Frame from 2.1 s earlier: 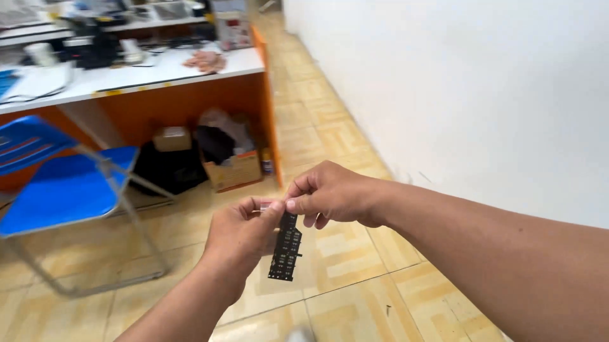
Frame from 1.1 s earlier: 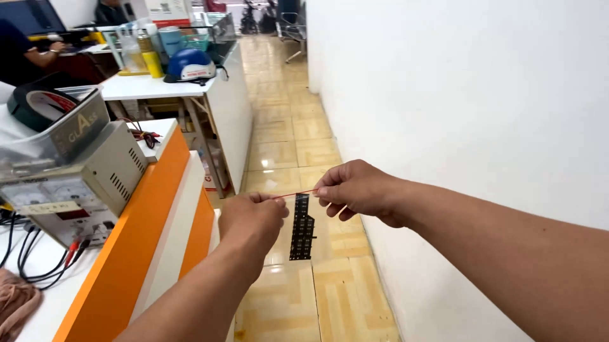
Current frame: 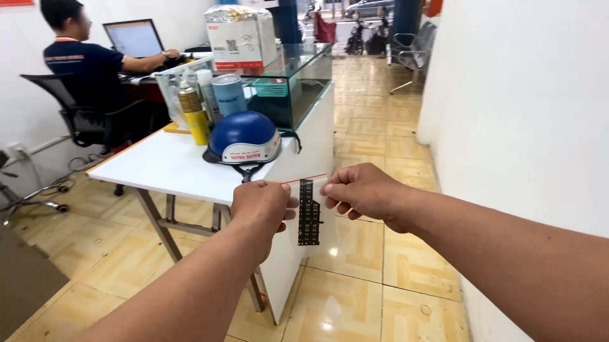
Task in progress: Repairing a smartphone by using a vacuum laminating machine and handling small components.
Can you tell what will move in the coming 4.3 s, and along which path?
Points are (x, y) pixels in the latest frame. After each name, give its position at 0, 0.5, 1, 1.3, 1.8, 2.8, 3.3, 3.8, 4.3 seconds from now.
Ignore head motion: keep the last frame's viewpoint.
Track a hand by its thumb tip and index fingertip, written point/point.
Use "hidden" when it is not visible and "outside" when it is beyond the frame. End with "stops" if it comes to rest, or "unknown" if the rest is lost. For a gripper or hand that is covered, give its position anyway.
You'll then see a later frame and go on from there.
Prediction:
clear zip bag with black circuit strip: (308, 216) (249, 147) (177, 118) (154, 104) (105, 88) (184, 63) (197, 71) (206, 82) (197, 69)
left hand: (284, 187)/(289, 194) (232, 156)/(238, 160) (169, 130)/(169, 134) (141, 125)/(145, 129) (116, 109)/(117, 116) (213, 89)/(217, 90) (216, 93)/(218, 95) (215, 105)/(214, 101) (211, 108)/(210, 111)
right hand: (325, 189)/(326, 198) (260, 148)/(262, 155) (189, 123)/(190, 128) (165, 110)/(162, 118) (158, 107)/(156, 113) (216, 90)/(218, 94) (218, 88)/(220, 93) (232, 95)/(235, 100) (227, 98)/(229, 103)

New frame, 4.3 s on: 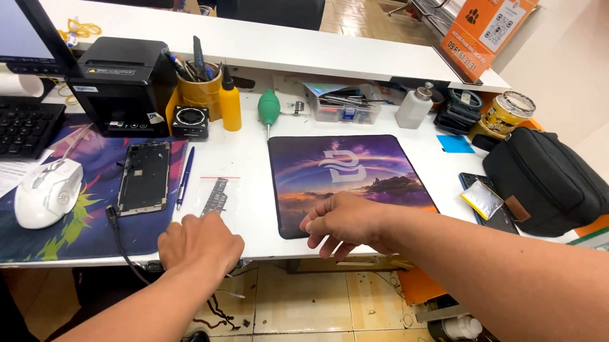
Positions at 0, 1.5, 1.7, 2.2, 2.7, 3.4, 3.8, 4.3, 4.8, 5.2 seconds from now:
left hand: (224, 244)/(215, 241) (364, 236)/(363, 201) (356, 255)/(353, 225) (439, 316)/(446, 276) outside unknown
right hand: (308, 228)/(305, 231) (378, 233)/(381, 214) (391, 256)/(391, 246) (456, 316)/(448, 294) outside unknown

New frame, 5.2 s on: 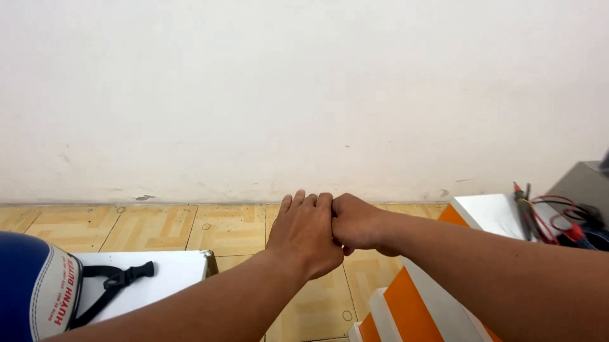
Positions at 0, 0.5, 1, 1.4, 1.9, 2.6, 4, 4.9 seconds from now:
left hand: (344, 251)/(325, 212) (322, 183)/(321, 146) (314, 126)/(323, 106) (343, 112)/(351, 94) (404, 111)/(412, 116) (487, 116)/(484, 118) outside outside
right hand: (321, 228)/(316, 234) (306, 195)/(293, 189) (310, 141)/(307, 144) (337, 106)/(334, 116) (418, 130)/(410, 133) (484, 132)/(478, 131) outside outside

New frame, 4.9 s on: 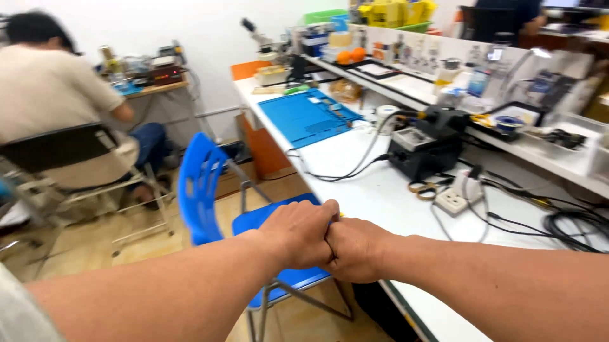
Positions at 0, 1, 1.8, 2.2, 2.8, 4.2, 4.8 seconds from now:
left hand: (328, 252)/(332, 220) (448, 221)/(510, 171) (428, 183)/(468, 143) (439, 167)/(472, 122) (475, 140)/(459, 131) (536, 175)/(563, 161) (534, 167)/(544, 171)
right hand: (323, 264)/(331, 262) (435, 229)/(444, 234) (502, 228)/(533, 175) (480, 181)/(526, 135) (454, 170)/(507, 120) (518, 218)/(528, 182) (515, 133)/(475, 148)

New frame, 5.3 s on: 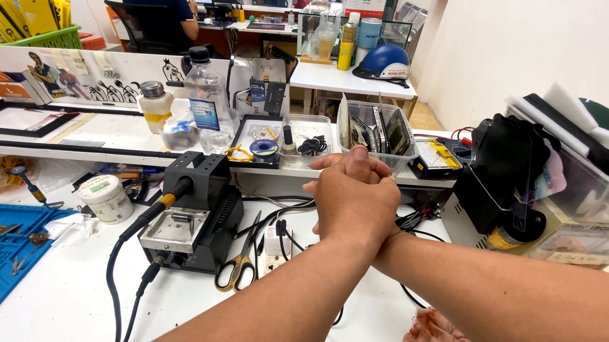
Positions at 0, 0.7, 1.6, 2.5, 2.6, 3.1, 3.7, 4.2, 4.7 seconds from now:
left hand: (386, 181)/(388, 182) (330, 160)/(327, 175) (372, 157)/(350, 150) (360, 200)/(362, 178) (354, 200)/(355, 178) (306, 213)/(297, 187) (329, 192)/(322, 169) (349, 196)/(346, 171) (337, 193)/(326, 136)
right hand: (351, 150)/(314, 170) (326, 153)/(297, 177) (342, 171)/(351, 192) (321, 196)/(329, 190) (323, 194)/(321, 191) (268, 205)/(276, 202) (292, 188)/(294, 183) (318, 186)/(321, 183) (348, 171)/(343, 153)

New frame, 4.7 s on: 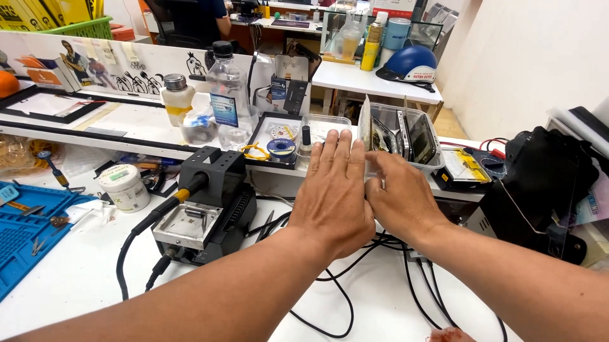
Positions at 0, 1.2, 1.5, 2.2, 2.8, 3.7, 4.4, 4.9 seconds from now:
left hand: (360, 198)/(353, 139) (373, 218)/(367, 152) (374, 219)/(370, 154) (376, 219)/(368, 156) (375, 219)/(366, 157) (374, 220)/(365, 158) (375, 224)/(364, 159) (382, 236)/(368, 171)
right hand: (373, 177)/(368, 158) (374, 179)/(379, 173) (374, 181)/(376, 168) (381, 189)/(377, 167) (378, 192)/(372, 168) (379, 189)/(374, 176) (382, 191)/(371, 170) (380, 202)/(374, 182)

